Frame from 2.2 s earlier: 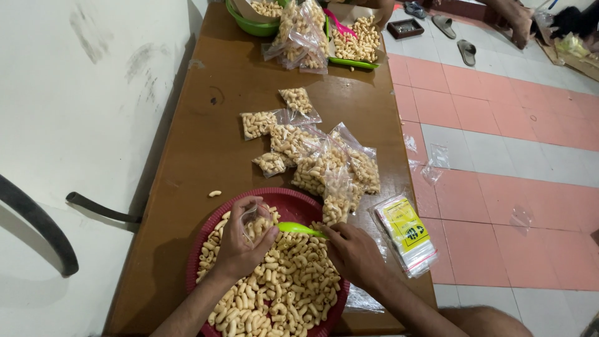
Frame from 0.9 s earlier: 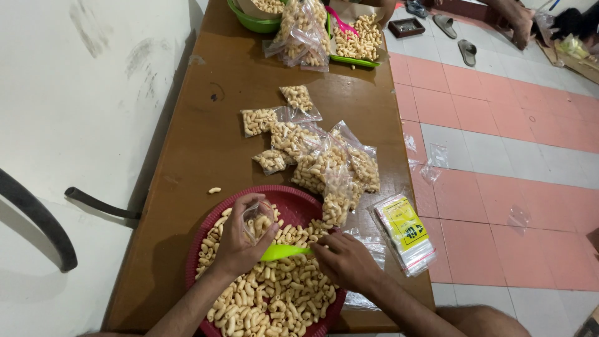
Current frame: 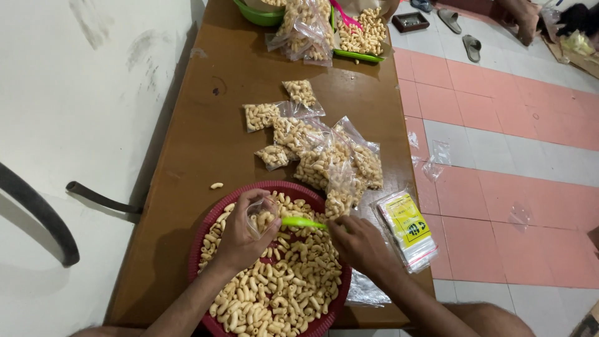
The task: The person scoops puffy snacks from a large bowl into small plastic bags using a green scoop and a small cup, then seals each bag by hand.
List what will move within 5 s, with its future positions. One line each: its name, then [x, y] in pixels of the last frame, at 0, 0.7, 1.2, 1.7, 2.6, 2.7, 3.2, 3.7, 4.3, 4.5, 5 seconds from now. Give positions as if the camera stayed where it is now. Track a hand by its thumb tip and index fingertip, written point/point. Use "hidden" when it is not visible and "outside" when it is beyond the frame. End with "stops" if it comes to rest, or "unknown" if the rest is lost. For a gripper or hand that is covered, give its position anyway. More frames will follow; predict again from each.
green plastic scoop: [301, 223] [306, 223] [305, 221] [310, 215] [310, 200] [309, 204] [305, 223] [315, 198] [318, 193] [301, 210] [303, 225]
right hand: [331, 231]/[327, 222] [331, 233]/[327, 227] [329, 237]/[324, 226] [335, 230]/[329, 223] [339, 226]/[328, 209] [338, 228]/[328, 210] [331, 238]/[323, 227] [341, 221]/[331, 208] [341, 224]/[333, 204] [323, 224]/[321, 220] [334, 234]/[312, 225]

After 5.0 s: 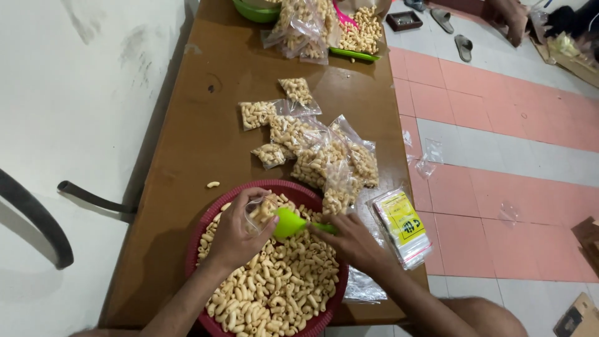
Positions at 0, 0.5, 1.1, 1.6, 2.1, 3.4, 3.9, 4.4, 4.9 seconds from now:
green plastic scoop: [297, 225] [299, 222] [319, 203] [337, 218] [312, 248] [319, 235] [323, 234] [304, 254] [333, 229]
small clear plastic bag: [261, 212] [264, 212] [269, 221] [270, 228] [279, 232] [278, 230] [259, 222] [262, 231] [271, 231]
left hand: [277, 221]/[267, 198] [280, 224]/[270, 200] [283, 230]/[271, 206] [278, 237]/[272, 211] [286, 240]/[277, 213] [288, 248]/[279, 216] [284, 233]/[270, 204] [286, 239]/[282, 214] [285, 244]/[280, 213]
right hand: [328, 233]/[305, 224] [326, 236]/[312, 224] [350, 224]/[338, 210] [364, 261]/[360, 237] [332, 282]/[327, 260] [353, 276]/[341, 245] [348, 268]/[339, 248] [328, 272]/[321, 260] [364, 268]/[353, 243]

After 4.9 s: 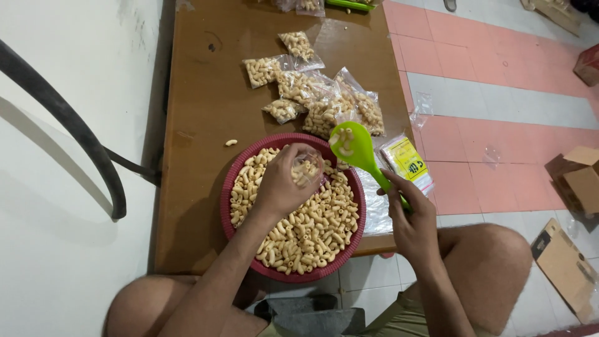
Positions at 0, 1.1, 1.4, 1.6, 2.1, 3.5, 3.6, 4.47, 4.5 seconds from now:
green plastic scoop: [365, 160] [355, 162] [347, 190] [342, 191] [388, 213] stops
small clear plastic bag: [306, 170] [307, 167] [303, 160] [304, 163] [321, 201] [317, 207] [313, 208] [311, 221] [311, 221]
left hand: [320, 180]/[312, 154] [320, 178]/[316, 149] [311, 158]/[318, 146] [313, 169]/[320, 156] [333, 196]/[344, 166] [309, 209]/[308, 178] [305, 208]/[308, 181] [317, 211]/[314, 179] [316, 211]/[313, 178]
right hand: [393, 191]/[382, 171] [386, 197]/[376, 172] [362, 208]/[357, 196] [357, 215]/[355, 198] [310, 234]/[314, 204] [339, 201]/[321, 205] [331, 205]/[318, 202] [324, 210]/[312, 209] [325, 210]/[313, 210]

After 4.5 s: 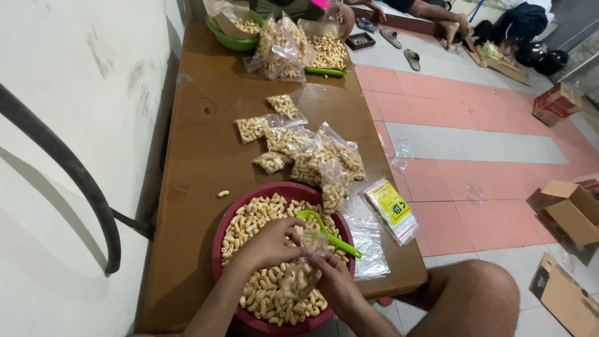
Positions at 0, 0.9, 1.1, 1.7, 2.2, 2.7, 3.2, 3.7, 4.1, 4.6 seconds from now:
small clear plastic bag: [302, 268] [316, 250] [316, 244] [318, 253] [320, 253] [318, 248] [315, 237] [313, 232] [323, 242] [286, 171]
left hand: [305, 256]/[301, 225] [304, 236]/[305, 225] [308, 235]/[313, 230] [317, 244]/[318, 243] [318, 248]/[320, 242] [310, 238]/[312, 234] [301, 226]/[302, 222] [296, 222]/[297, 217] [265, 224]/[263, 222] [274, 242]/[270, 234]
right hand: [315, 256]/[304, 257] [330, 245]/[320, 246] [331, 246]/[329, 234] [325, 248]/[325, 240] [328, 251]/[326, 242] [332, 252]/[332, 246] [338, 246]/[339, 241] [337, 243]/[339, 237] [338, 235]/[337, 240] [332, 244]/[332, 231]

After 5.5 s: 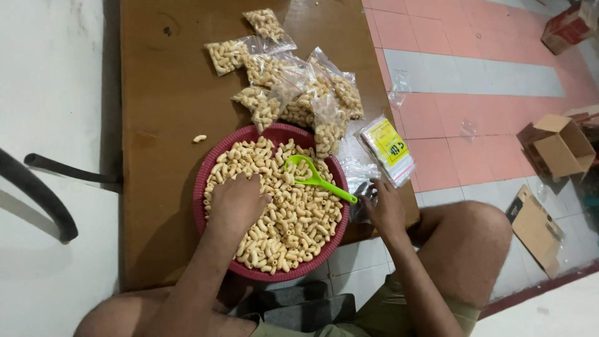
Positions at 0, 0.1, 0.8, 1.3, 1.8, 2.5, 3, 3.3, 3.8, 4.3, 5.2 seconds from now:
small clear plastic bag: [359, 183] [359, 183] [359, 183] [361, 181] [361, 181] [345, 179] [303, 178] [297, 175] [303, 196] [307, 163] [305, 157]
left hand: [265, 198]/[251, 185] [265, 199]/[251, 186] [266, 200]/[251, 187] [268, 199]/[252, 187] [269, 201]/[253, 188] [310, 175]/[296, 164] [299, 166]/[294, 159] [304, 175]/[298, 166] [310, 197]/[303, 174] [263, 185]/[271, 176] [269, 160]/[256, 160]
right hand: [363, 197]/[370, 183] [362, 198]/[368, 182] [371, 185]/[376, 187] [369, 183]/[374, 183] [373, 181]/[376, 180] [377, 187]/[360, 183] [331, 187]/[335, 183] [317, 182]/[307, 170] [317, 194]/[317, 198] [347, 177]/[343, 177] [359, 177]/[359, 179]

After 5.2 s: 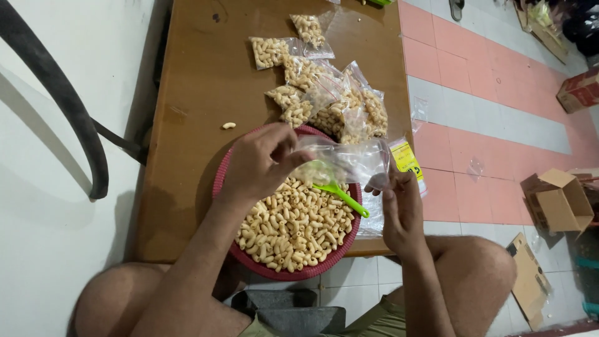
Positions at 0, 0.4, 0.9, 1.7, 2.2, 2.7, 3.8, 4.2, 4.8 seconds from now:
green plastic scoop: [333, 187] [333, 187] [337, 188] [340, 177] [366, 161] [362, 164] [349, 170] [325, 182] [365, 151]
small clear plastic bag: [343, 162] [322, 178] [319, 175] [315, 170] [310, 166] [308, 162] [300, 152] [300, 152] [309, 157]
left hand: [312, 159]/[294, 157] [299, 195]/[333, 135] [322, 193]/[320, 159] [317, 184]/[307, 148] [314, 185]/[304, 152] [322, 181]/[305, 145] [316, 161]/[302, 136] [311, 165]/[299, 136] [313, 179]/[304, 152]
right hand: [390, 190]/[388, 192] [338, 207]/[342, 207] [356, 197]/[353, 182] [357, 202]/[357, 186] [389, 195]/[387, 175] [386, 202]/[387, 178] [376, 197]/[370, 178] [342, 202]/[336, 190] [398, 189]/[395, 169]

